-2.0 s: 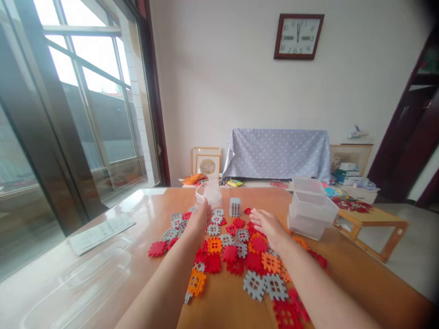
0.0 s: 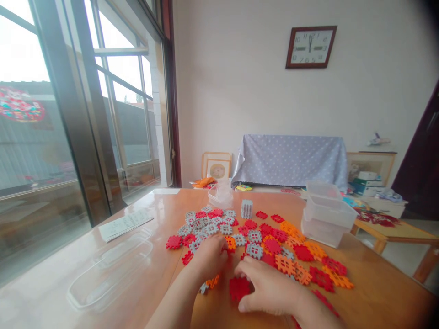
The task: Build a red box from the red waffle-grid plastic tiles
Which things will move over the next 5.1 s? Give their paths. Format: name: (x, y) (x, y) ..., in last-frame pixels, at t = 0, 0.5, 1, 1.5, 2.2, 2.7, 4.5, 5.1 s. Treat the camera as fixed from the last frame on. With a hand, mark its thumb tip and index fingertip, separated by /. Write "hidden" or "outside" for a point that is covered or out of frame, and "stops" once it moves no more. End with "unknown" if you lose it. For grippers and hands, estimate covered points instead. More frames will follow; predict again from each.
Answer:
red waffle tile: (239, 289) (238, 277) (238, 277) hidden hidden hidden hidden hidden
red waffle tile: (226, 250) (234, 245) (245, 262) (242, 274) (239, 275) (236, 277) stops
left hand: (221, 255)/(226, 256) (229, 246)/(230, 246) (232, 252)/(233, 254) (219, 258)/(223, 260) (223, 257)/(226, 259) (218, 251)/(222, 252) unknown
right hand: (245, 310)/(237, 282) (247, 265)/(241, 247) (247, 276)/(237, 252) (244, 289)/(243, 270) (243, 289)/(240, 274) (246, 270)/(243, 249) (257, 250)/(251, 242) (275, 233)/(273, 226)

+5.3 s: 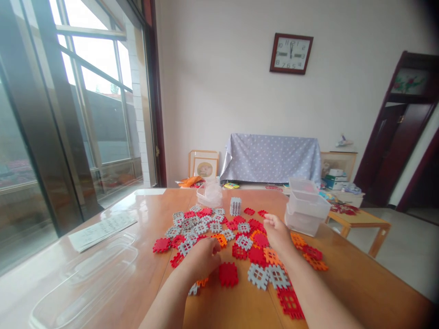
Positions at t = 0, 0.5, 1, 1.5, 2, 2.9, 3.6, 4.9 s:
red waffle tile: (239, 220) (239, 220) (237, 219) (237, 218) (226, 247) (228, 272) (229, 272) hidden
red waffle tile: (261, 239) (261, 239) (261, 239) (261, 239) (261, 239) (261, 239) (261, 239) (229, 270)
left hand: (213, 259)/(217, 256) (213, 254)/(216, 253) (214, 253)/(216, 252) (216, 250)/(214, 251) (226, 241)/(223, 239) (220, 235)/(216, 240) (220, 236)/(216, 240) (220, 239)/(217, 241)
right hand: (266, 224)/(264, 216) (245, 218)/(245, 220) (237, 221)/(243, 217) (241, 216)/(242, 216) (229, 244)/(227, 238) (235, 282)/(228, 265) (258, 233)/(262, 233) (253, 243)/(253, 246)

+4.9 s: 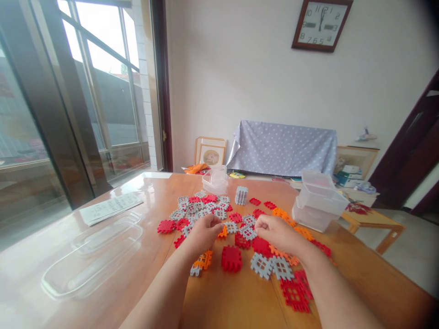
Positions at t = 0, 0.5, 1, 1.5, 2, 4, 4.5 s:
red waffle tile: (261, 246) (260, 244) (258, 238) (238, 232) (234, 248) (231, 256) (231, 256)
red waffle tile: (259, 213) (259, 213) (259, 213) (259, 213) (259, 213) (256, 213) (244, 216)
left hand: (224, 226)/(221, 228) (225, 228)/(222, 229) (226, 226)/(223, 228) (236, 229)/(231, 225) (226, 226)/(223, 226) (220, 225)/(220, 227) (228, 220)/(225, 225)
right hand: (258, 232)/(258, 235) (268, 252)/(264, 243) (262, 243)/(258, 232) (243, 242)/(239, 224) (241, 257)/(231, 238) (257, 217)/(259, 212) (249, 213)/(249, 212)

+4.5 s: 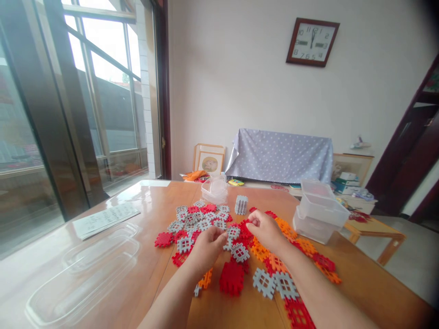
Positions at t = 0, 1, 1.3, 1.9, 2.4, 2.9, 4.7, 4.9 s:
red waffle tile: (245, 228) (234, 264) (232, 273) (232, 275) (233, 277) (238, 268) (238, 265) (238, 265)
left hand: (229, 234)/(226, 239) (226, 231)/(221, 238) (223, 250)/(225, 249) (225, 261)/(228, 262) (229, 264)/(226, 264) (232, 267)/(231, 262) (232, 283)/(232, 269) (233, 284)/(232, 268)
right hand: (250, 225)/(250, 224) (239, 273)/(228, 245) (241, 279)/(230, 257) (253, 262)/(248, 262) (240, 267)/(240, 265) (255, 272)/(246, 264) (252, 287)/(248, 274) (253, 289)/(248, 274)

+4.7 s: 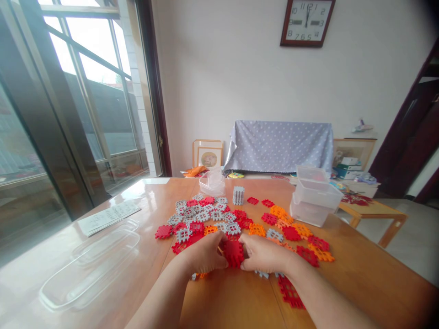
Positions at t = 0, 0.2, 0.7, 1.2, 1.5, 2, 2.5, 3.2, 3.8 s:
red waffle tile: (252, 200) (252, 200) (252, 200) (252, 200) (252, 200) (250, 199) (251, 202) (235, 231) (232, 245)
left hand: (226, 265)/(227, 253) (227, 266)/(226, 252) (227, 266)/(226, 252) (233, 248)/(226, 231) (227, 229)/(224, 225) (224, 231)/(225, 229) (222, 228)/(223, 228) (230, 226)/(227, 224) (218, 238)/(219, 237)
right hand: (246, 268)/(241, 257) (246, 270)/(242, 257) (247, 264)/(242, 247) (256, 236)/(251, 231) (263, 210)/(259, 207) (253, 202)/(251, 200) (255, 203)/(253, 206) (239, 219)/(234, 218) (238, 252)/(230, 232)

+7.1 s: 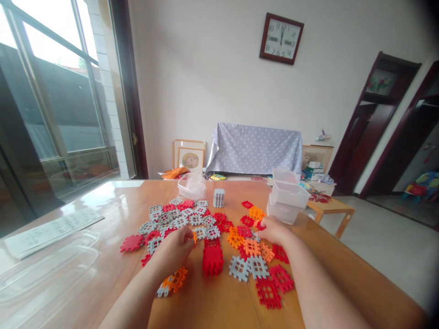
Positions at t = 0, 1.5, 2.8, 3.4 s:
red waffle tile: (261, 227) (211, 238) (211, 253) (213, 253)
left hand: (192, 242)/(190, 245) (211, 239)/(205, 236) (205, 245)/(204, 243) (197, 239)/(197, 238)
right hand: (259, 235)/(265, 233) (217, 250)/(210, 226) (223, 267)/(209, 242) (254, 229)/(251, 230)

